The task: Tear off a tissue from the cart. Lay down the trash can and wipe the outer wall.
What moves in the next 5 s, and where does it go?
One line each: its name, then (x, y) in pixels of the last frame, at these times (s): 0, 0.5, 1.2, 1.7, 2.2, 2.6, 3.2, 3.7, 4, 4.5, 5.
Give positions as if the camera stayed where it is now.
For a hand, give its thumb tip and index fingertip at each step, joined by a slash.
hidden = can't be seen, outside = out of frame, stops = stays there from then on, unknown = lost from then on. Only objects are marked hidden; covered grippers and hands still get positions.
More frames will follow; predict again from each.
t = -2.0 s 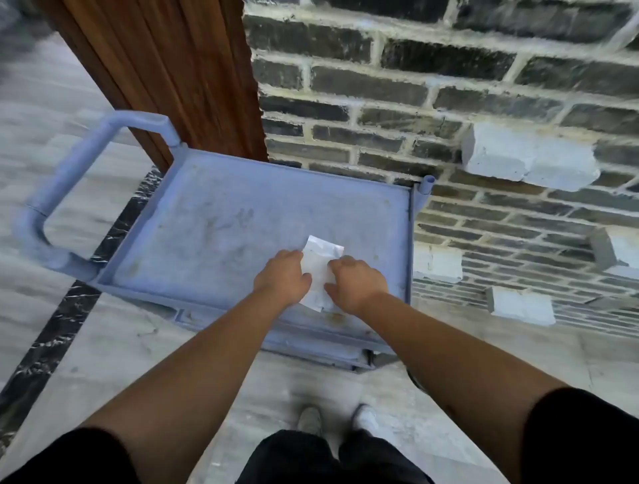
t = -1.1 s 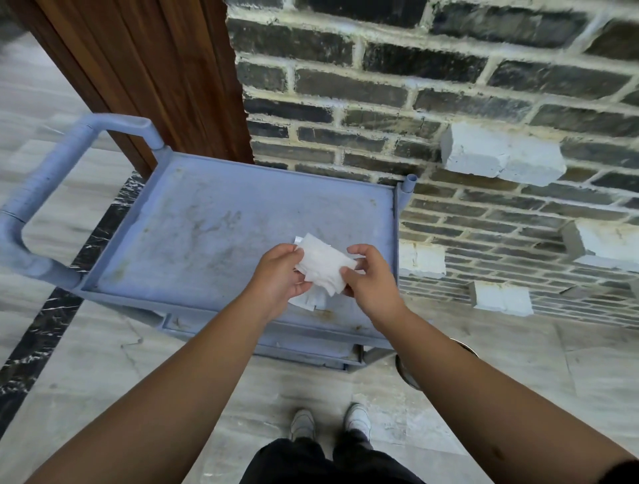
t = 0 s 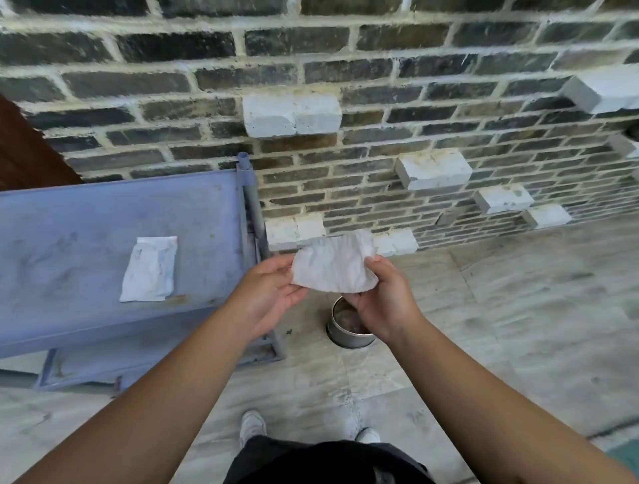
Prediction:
white tissue: (334, 263) (411, 312) (413, 343) (376, 311) (375, 313) (384, 310) (381, 314) (361, 331) (358, 332) (349, 344) (363, 316)
black trash can with silver rim: (350, 322) (350, 322) (350, 322) (350, 322) (356, 317) (353, 330) (344, 339) stops
left hand: (297, 276)/(306, 260) (394, 315)/(394, 308) (391, 349)/(394, 343) (360, 316)/(363, 316) (362, 337)/(359, 334) (360, 330)/(357, 332) (344, 317)/(340, 313) (344, 322)/(340, 310) (354, 352)/(339, 333) (353, 362)/(336, 335) (348, 363)/(335, 334)
right hand: (361, 262)/(351, 257) (430, 301)/(431, 304) (428, 338)/(421, 334) (385, 306)/(382, 304) (384, 307)/(383, 308) (393, 305)/(391, 304) (388, 311)/(382, 309) (361, 344)/(356, 332) (359, 344)/(353, 331) (357, 355)/(348, 347) (368, 321)/(364, 316)

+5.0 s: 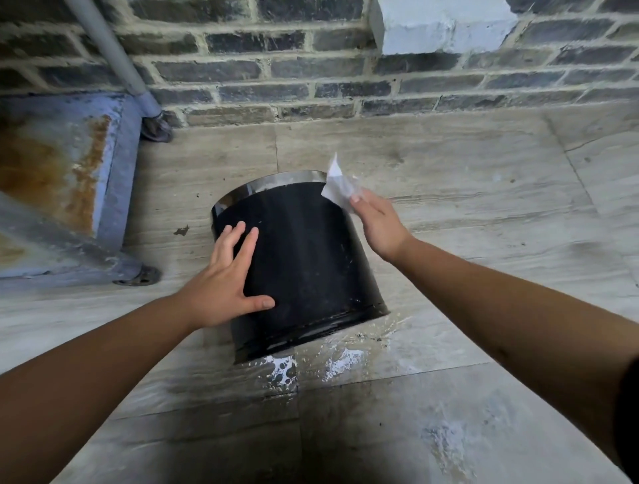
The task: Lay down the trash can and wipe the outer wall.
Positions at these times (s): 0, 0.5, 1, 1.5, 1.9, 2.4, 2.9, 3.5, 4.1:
white tissue: (340, 187) (328, 292) (313, 254) (296, 321) (310, 306) (372, 213) (280, 205) (247, 312) (302, 249)
black trash can with silver rim: (297, 264) (292, 262) (282, 262) (279, 265) (266, 274) (251, 276) (278, 261) (273, 252) (283, 249)
left hand: (277, 302)/(254, 224) (265, 306)/(244, 226) (244, 313)/(226, 233) (246, 196)/(250, 182) (335, 197)/(298, 177) (301, 189)/(261, 196) (259, 179)/(255, 168) (220, 271)/(217, 233) (216, 273)/(221, 238)
right hand: (349, 198)/(342, 192) (364, 300)/(336, 301) (337, 276)/(319, 256) (316, 335)/(293, 320) (335, 303)/(316, 291) (377, 210)/(362, 186) (285, 240)/(267, 214) (265, 336)/(246, 332) (292, 249)/(284, 222)

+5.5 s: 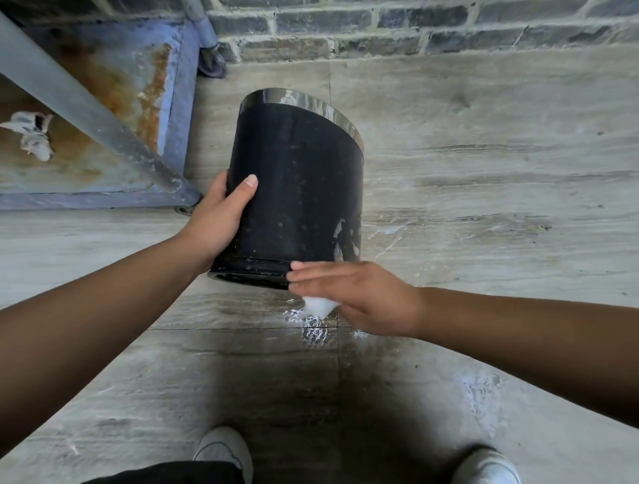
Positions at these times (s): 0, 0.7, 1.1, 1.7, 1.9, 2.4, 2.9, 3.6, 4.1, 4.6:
white tissue: (321, 304) (311, 305) (357, 171) (346, 272) (380, 170) (288, 236) (313, 305) (324, 280) (343, 246) (406, 200)
black trash can with silver rim: (294, 190) (291, 194) (290, 197) (285, 199) (281, 199) (276, 199) (272, 198) (274, 199) (276, 199) (331, 185)
left hand: (258, 176)/(257, 170) (247, 184)/(249, 181) (236, 192)/(243, 188) (219, 195)/(229, 191) (231, 195)/(227, 190) (252, 208)/(228, 169) (235, 206)/(218, 171) (231, 204)/(217, 172) (235, 195)/(218, 171) (287, 200)/(306, 222)
right hand: (339, 289)/(298, 275) (337, 302)/(312, 290) (374, 187)/(363, 165) (364, 263)/(341, 251) (377, 187)/(368, 174) (320, 247)/(297, 223) (341, 295)/(323, 289) (338, 294)/(328, 286) (344, 257)/(333, 241) (410, 205)/(407, 205)

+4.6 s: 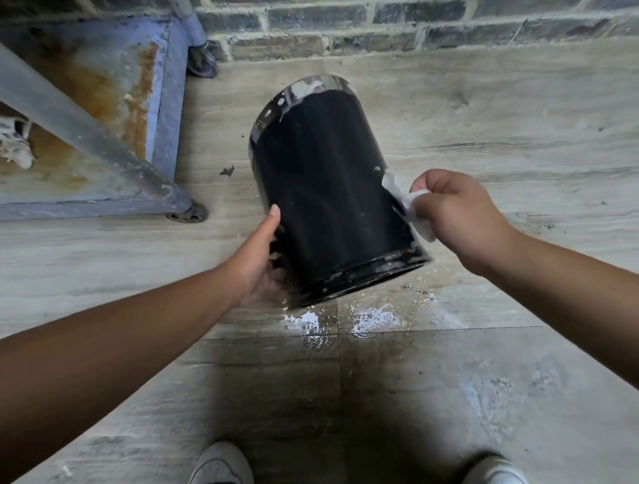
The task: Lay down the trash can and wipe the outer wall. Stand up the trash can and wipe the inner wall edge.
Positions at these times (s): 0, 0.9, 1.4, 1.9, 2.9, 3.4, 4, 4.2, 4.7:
white tissue: (409, 205) (293, 278) (275, 184) (366, 217) (284, 347) (352, 302) (480, 166) (484, 108) (462, 68)
black trash can with silver rim: (329, 190) (287, 195) (294, 196) (253, 206) (252, 218) (252, 223) (324, 145) (334, 118) (344, 128)
left hand: (284, 206)/(303, 228) (257, 190)/(260, 155) (249, 181)/(256, 154) (224, 183)/(191, 151) (277, 178)/(247, 123) (300, 176)/(263, 142) (321, 166)/(296, 143) (361, 143)/(329, 125) (387, 161)/(364, 154)
right hand: (414, 211)/(411, 211) (337, 274)/(305, 259) (318, 185)/(288, 178) (369, 226)/(361, 222) (314, 329)/(289, 329) (373, 306)/(359, 302) (463, 176)/(473, 157) (468, 123)/(472, 107) (461, 95)/(446, 92)

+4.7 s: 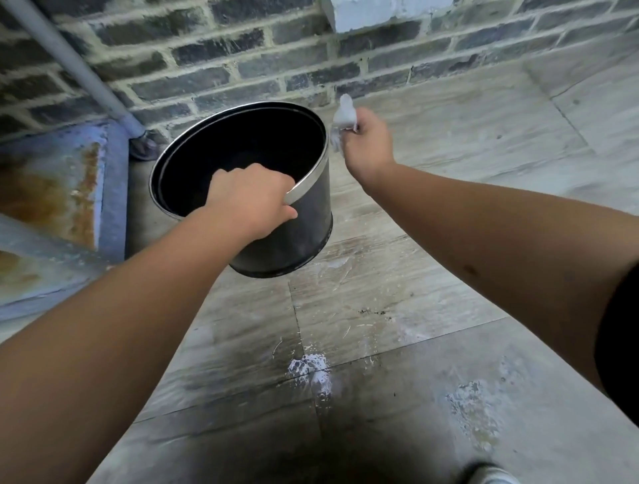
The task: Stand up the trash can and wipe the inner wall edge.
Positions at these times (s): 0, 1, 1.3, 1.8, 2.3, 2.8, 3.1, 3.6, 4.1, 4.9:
white tissue: (344, 120) (332, 148) (333, 140) (326, 150) (314, 155) (306, 175) (307, 176) (328, 162) (316, 165) (314, 156)
black trash can with silver rim: (252, 187) (253, 187) (259, 187) (267, 185) (258, 174) (249, 166) (249, 165) (245, 183) (239, 192) (250, 177)
left hand: (298, 205)/(274, 204) (210, 220)/(184, 232) (260, 219)/(233, 250) (237, 254)/(256, 224) (247, 217)/(229, 222) (281, 219)/(274, 186) (222, 195)/(214, 197) (307, 185)/(295, 179) (211, 264)/(201, 254) (218, 224)/(225, 212)
right hand: (351, 139)/(338, 139) (331, 170)/(312, 151) (333, 171)/(319, 139) (327, 172)/(318, 150) (320, 180)/(298, 160) (313, 190)/(304, 164) (317, 193)/(307, 167) (322, 193)/(307, 193) (316, 188)/(297, 177) (313, 180)/(294, 174)

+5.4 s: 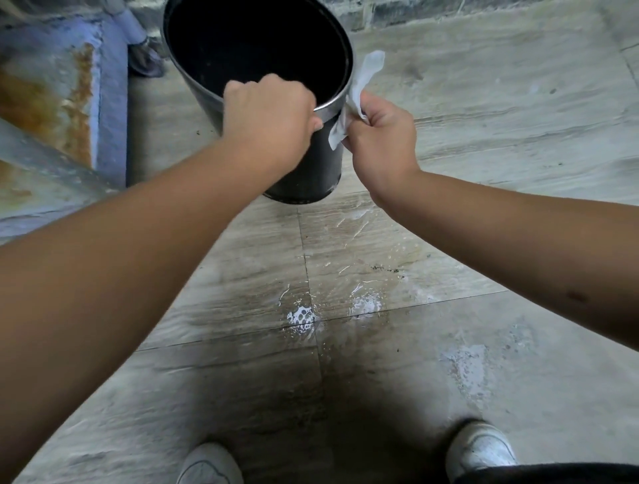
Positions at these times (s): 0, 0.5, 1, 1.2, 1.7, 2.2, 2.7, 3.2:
white tissue: (356, 97) (347, 91) (372, 59) (350, 54) (303, 55) (289, 104) (289, 96) (297, 40)
black trash can with silver rim: (265, 90) (253, 92) (273, 101) (277, 104) (279, 111) stops
left hand: (321, 111)/(301, 121) (219, 110)/(220, 116) (312, 116)/(292, 135) (312, 133)/(314, 112) (301, 74)/(297, 75) (253, 73)/(268, 79) (267, 69)/(277, 32) (251, 42)/(250, 54)
right hand: (348, 120)/(331, 115) (348, 124)/(328, 119) (371, 101)/(354, 96) (344, 87)/(339, 77) (325, 77)/(313, 76) (303, 57)/(299, 54) (300, 111)/(288, 62) (317, 25)/(325, 8)

